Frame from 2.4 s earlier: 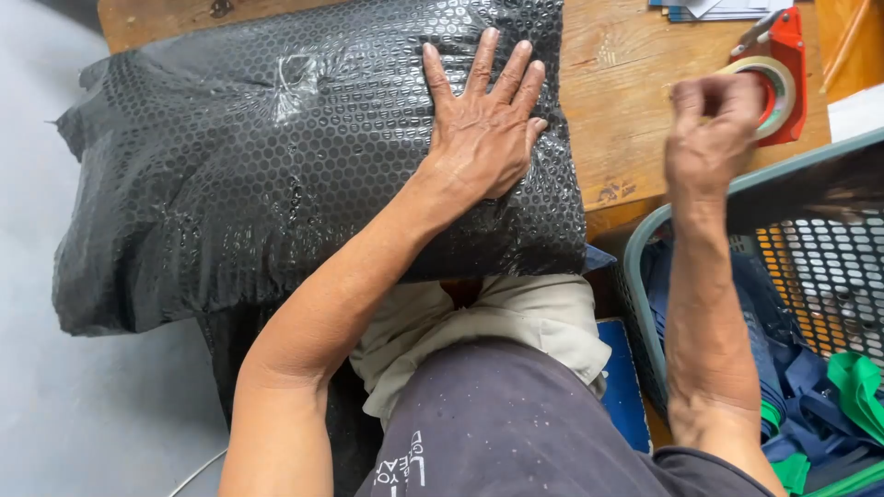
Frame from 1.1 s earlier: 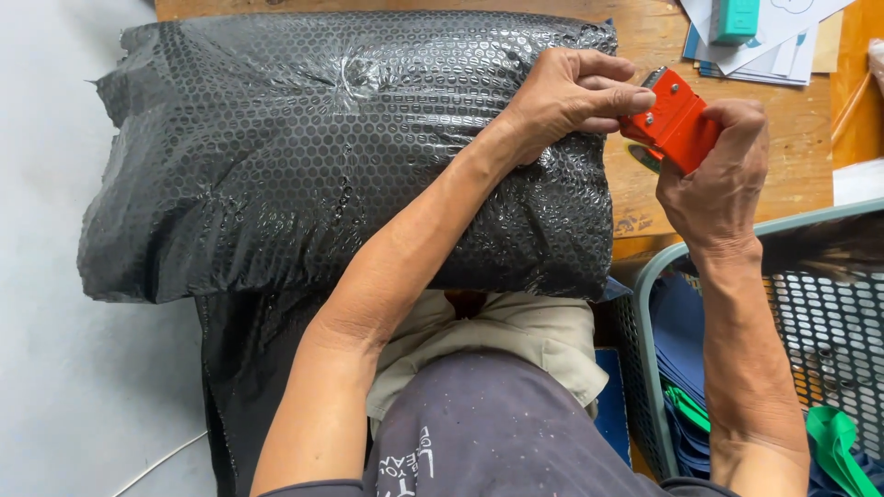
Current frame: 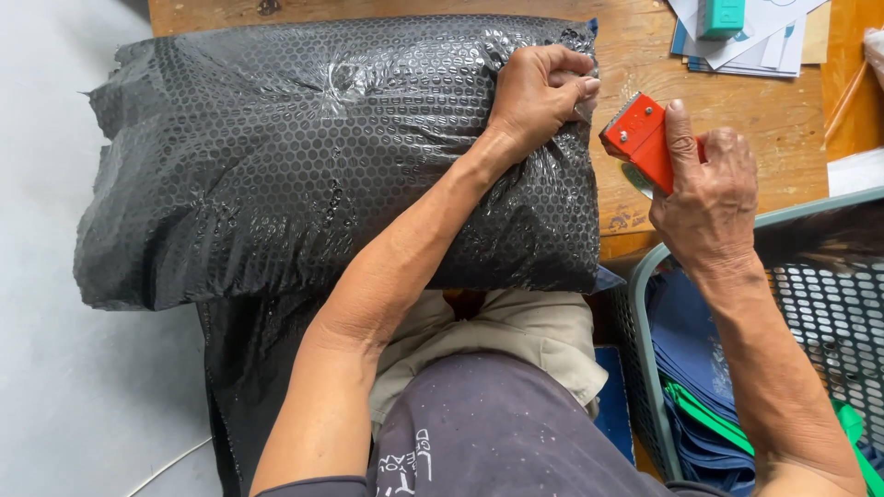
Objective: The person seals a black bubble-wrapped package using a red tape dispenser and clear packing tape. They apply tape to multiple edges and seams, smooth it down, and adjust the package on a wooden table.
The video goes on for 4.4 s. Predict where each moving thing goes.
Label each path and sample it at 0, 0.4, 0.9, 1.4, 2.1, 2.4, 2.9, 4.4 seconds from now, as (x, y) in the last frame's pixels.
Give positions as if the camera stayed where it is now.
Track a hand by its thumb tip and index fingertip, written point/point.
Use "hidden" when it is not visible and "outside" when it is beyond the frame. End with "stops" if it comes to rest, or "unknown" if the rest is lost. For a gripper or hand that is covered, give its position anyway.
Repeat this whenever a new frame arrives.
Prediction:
red tape dispenser with tape roll: (649, 149) (670, 166) (660, 164) (636, 112) (745, 129) (835, 126) stops
strip of clear tape: (602, 108) (609, 114) (604, 125) (604, 114) (613, 63) (631, 57) (636, 58) (706, 133)
left hand: (602, 85)/(597, 71) (593, 79)/(583, 59) (603, 92)/(592, 58) (595, 112)/(626, 87) (601, 65)/(592, 17) (605, 65)/(605, 24) (620, 86)/(604, 17) (566, 137)/(566, 67)
right hand: (630, 162)/(679, 102) (652, 178)/(696, 122) (696, 173)/(677, 121) (649, 131)/(648, 100) (750, 156)/(741, 139) (712, 80)/(726, 60) (663, 56)/(667, 67) (693, 135)/(732, 122)

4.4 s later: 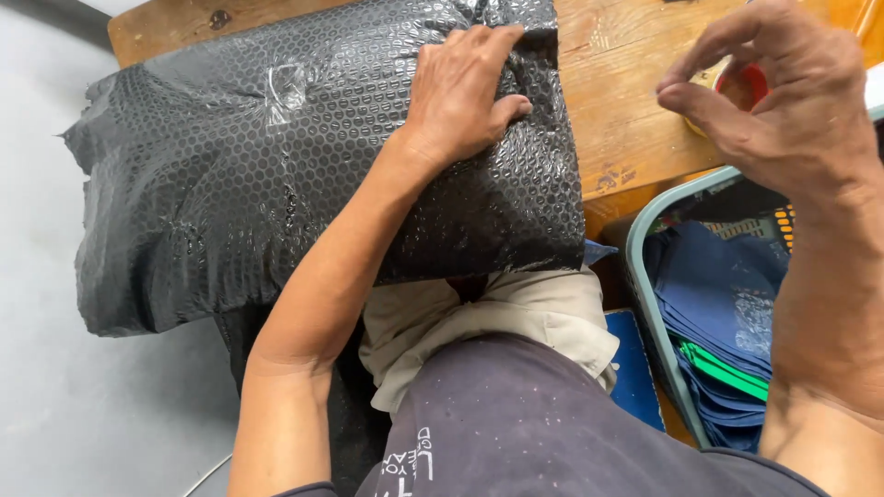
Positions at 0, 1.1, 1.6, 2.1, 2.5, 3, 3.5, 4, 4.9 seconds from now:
strip of clear tape: (668, 80) (590, 74) (639, 28) (662, 35) (607, 53) (552, 72) (541, 74) (531, 68) (521, 58)
left hand: (531, 106)/(518, 32) (576, 82)/(582, 81) (559, 89)/(570, 77) (597, 45)/(587, 16) (522, 107)/(513, 63) (529, 90)/(517, 78) (527, 89)/(516, 87) (532, 88)/(509, 47) (505, 88)/(483, 32)
right hand: (656, 84)/(693, 63) (605, 74)/(624, 59) (624, 24)/(659, 21) (632, 46)/outside (588, 73)/(666, 2) (549, 75)/(603, 9) (534, 87)/(576, 35) (521, 88)/(558, 35) (510, 78)/(545, 4)

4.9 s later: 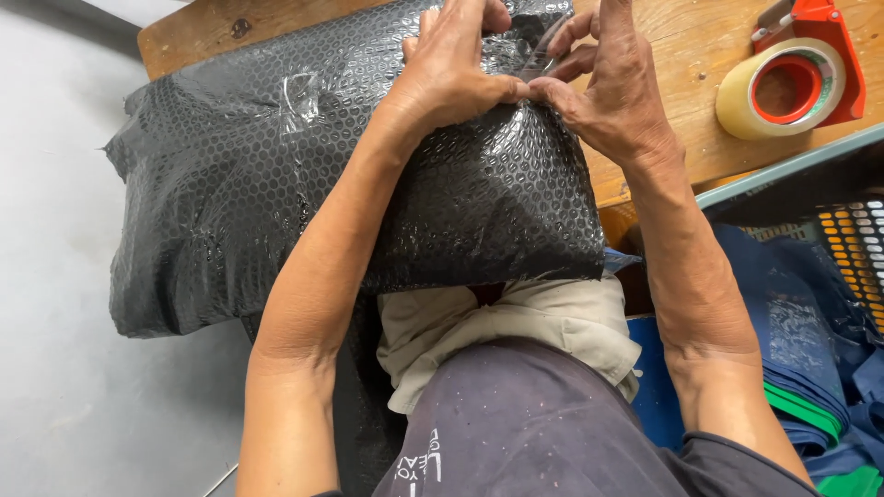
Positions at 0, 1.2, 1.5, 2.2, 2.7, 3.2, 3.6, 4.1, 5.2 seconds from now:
strip of clear tape: (544, 58) (538, 63) (541, 54) (520, 67) (518, 72) (516, 66) (513, 59) (509, 48) (509, 48)
left hand: (527, 89)/(504, 31) (502, 82)/(498, 37) (503, 72)/(485, 15) (537, 71)/outside (520, 48)/outside (461, 15)/outside (461, 8)/(456, 3) (462, 59)/(469, 30) (506, 47)/(496, 2)
right hand: (532, 78)/(570, 0) (519, 84)/outside (521, 69)/outside (501, 49)/outside (509, 39)/(551, 18) (480, 128)/(491, 37) (473, 110)/(512, 42) (472, 117)/(541, 30) (526, 149)/(529, 98)

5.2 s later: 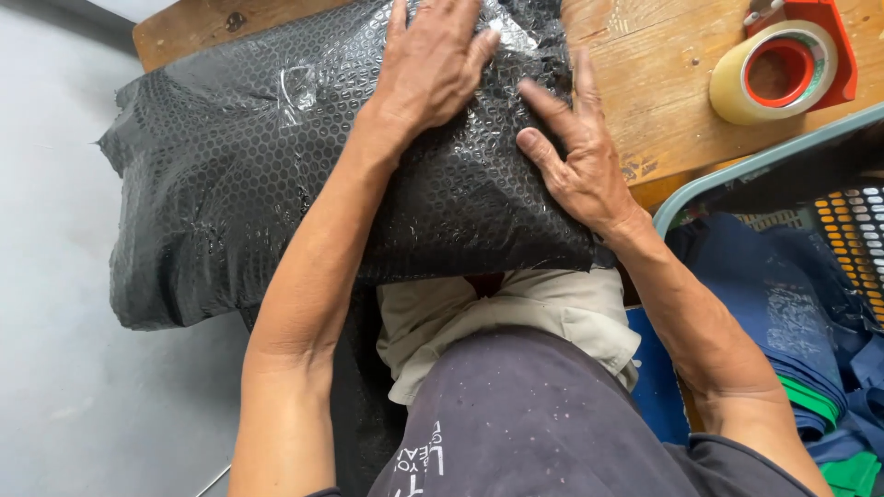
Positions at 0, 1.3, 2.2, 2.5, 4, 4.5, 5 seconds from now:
black bubble-wrapped package: (352, 155) (455, 99) (417, 111) (424, 120) (437, 121) stops
red tape dispenser with tape roll: (785, 61) (785, 61) (785, 61) (785, 61) hidden (480, 91) (449, 100)
left hand: (499, 33)/outside (249, 149)/(246, 167) (249, 167)/(233, 161) (233, 192)/(246, 164) (237, 165)/(220, 181) (245, 178)/(269, 106) (296, 183)/(293, 129)
right hand: (520, 136)/(523, 85) (472, 52)/outside (437, 89)/(438, 25) (453, 88)/(442, 25) unknown

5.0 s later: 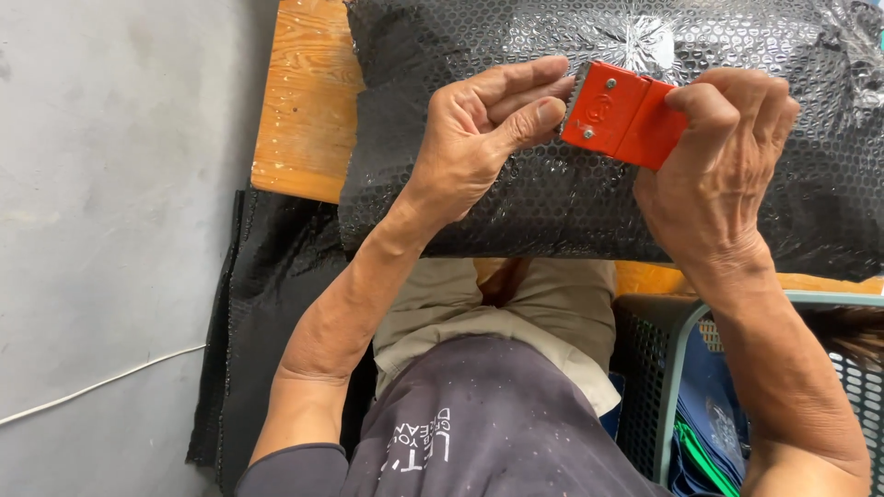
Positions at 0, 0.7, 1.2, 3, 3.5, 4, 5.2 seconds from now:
red tape dispenser with tape roll: (638, 119) (646, 119) (627, 105) hidden (858, 214) hidden (810, 287)
strip of clear tape: hidden hidden (540, 73) (432, 78) (439, 72) (466, 94) (453, 108)
left hand: (556, 114)/(561, 65) (557, 102)/(566, 64) (541, 46)/(519, 13) (416, 73)/(386, 40) (431, 77)/(401, 45) (460, 100)/(418, 43) (343, 155)/(368, 91)
right hand: (677, 118)/(684, 102) (678, 140)/(694, 100) (673, 105)/(638, 54) unknown

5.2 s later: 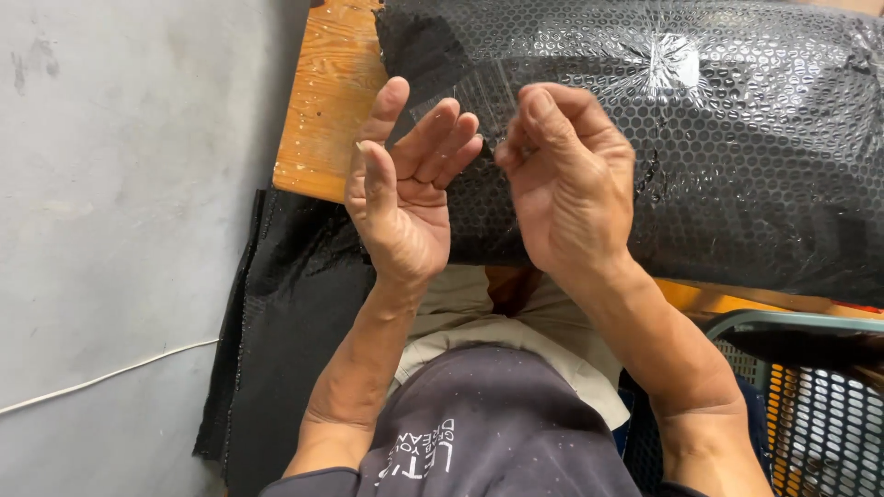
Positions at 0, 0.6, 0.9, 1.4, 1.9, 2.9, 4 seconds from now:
black bubble-wrapped package: (663, 145) (663, 145) (663, 145) (644, 127) (646, 128) (622, 122) (628, 127)
strip of clear tape: (490, 108) (695, 142) (611, 57) (565, 54) (563, 68) (393, 48) (391, 54)
left hand: (379, 150)/(404, 90) (373, 81)/(362, 55) (415, 77)/(422, 59) (424, 106)/(418, 78) (410, 94)/(389, 75) (310, 70)/(390, 82) (393, 98)/(393, 90)
right hand: (532, 108)/(529, 104) (741, 87)/(744, 78) (634, 37)/outside (580, 53)/outside (573, 59)/(617, 15) (398, 78)/(401, 49) (413, 71)/(401, 37)

